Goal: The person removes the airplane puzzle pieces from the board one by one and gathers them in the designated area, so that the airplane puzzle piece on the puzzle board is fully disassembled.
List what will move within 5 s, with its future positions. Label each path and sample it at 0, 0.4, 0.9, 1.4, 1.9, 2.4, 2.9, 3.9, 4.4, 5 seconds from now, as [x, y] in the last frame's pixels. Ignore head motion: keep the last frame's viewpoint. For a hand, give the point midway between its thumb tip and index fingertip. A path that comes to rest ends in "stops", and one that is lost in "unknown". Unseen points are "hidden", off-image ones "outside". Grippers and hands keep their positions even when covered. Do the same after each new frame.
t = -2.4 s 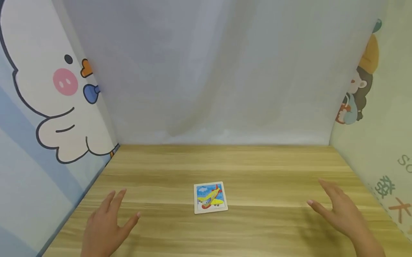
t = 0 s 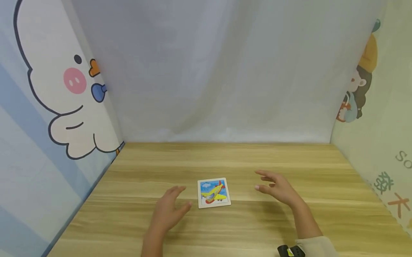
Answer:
left hand: [187, 191] [194, 191] [202, 195] [206, 195] [212, 199] [215, 200] stops
right hand: [250, 176] [243, 176] [236, 176] [228, 176] [222, 175] [218, 175] [211, 175] [205, 182] stops

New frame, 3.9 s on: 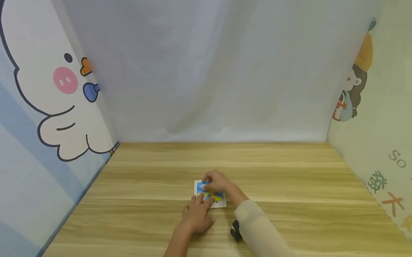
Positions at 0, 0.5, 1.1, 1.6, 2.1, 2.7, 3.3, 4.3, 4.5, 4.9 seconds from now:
blue puzzle corner piece with cloud: [201, 186] [201, 186] [201, 186] [201, 186] [200, 185] [201, 185] [204, 181] [211, 180] [213, 179] [218, 178]
right hand: [200, 182] [200, 183] [200, 183] [200, 183] [200, 182] [200, 181] [202, 175] [209, 175] [211, 174] [216, 172]

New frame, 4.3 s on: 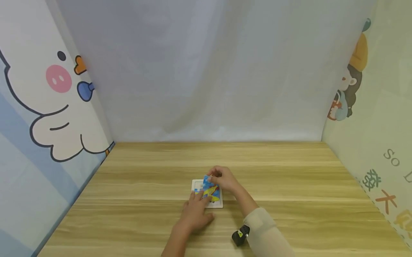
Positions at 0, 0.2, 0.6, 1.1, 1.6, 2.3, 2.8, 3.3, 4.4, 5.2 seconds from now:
blue puzzle corner piece with cloud: [207, 179] [210, 178] [214, 177] [222, 176] [228, 175] [228, 175] [228, 175] hidden [229, 175] [229, 175]
right hand: [206, 174] [208, 173] [213, 172] [220, 171] [225, 169] [225, 169] [225, 169] [217, 171] [206, 177] [205, 181]

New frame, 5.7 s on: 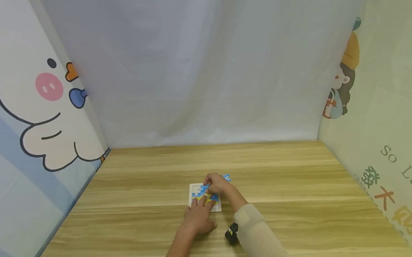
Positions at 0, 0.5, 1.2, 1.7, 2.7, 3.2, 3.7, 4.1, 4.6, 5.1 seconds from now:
blue sky puzzle edge piece: [204, 188] [204, 188] [204, 188] [204, 188] [203, 187] [204, 186] [205, 186] [208, 186] [218, 186] [231, 183]
right hand: [203, 185] [202, 185] [202, 185] [201, 184] [201, 184] [203, 183] [205, 182] [207, 182] [218, 180] [229, 178]

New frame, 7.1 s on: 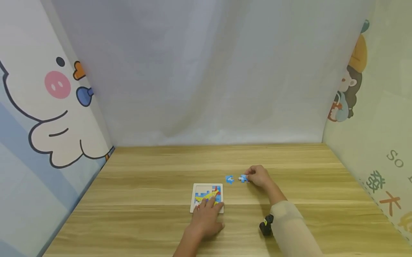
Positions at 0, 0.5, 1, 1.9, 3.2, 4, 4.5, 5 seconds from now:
right hand: [242, 173] [242, 173] [240, 171] [228, 178] [215, 185] stops

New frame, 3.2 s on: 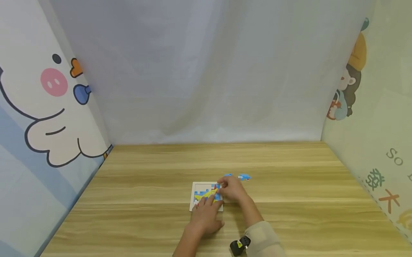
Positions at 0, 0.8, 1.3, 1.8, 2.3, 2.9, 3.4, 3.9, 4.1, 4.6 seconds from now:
puzzle piece with red airplane tail: [216, 188] [216, 188] [216, 189] [215, 188] [215, 187] [215, 186] [223, 184] [234, 184] [239, 185] [248, 183]
left hand: [220, 207] [220, 207] [220, 208] [220, 207] [221, 208] [221, 208] [222, 206] [217, 207] [215, 208] [209, 211]
right hand: [215, 184] [215, 186] [214, 185] [214, 184] [214, 183] [214, 179] [222, 179] [232, 179] [237, 179] [244, 177]

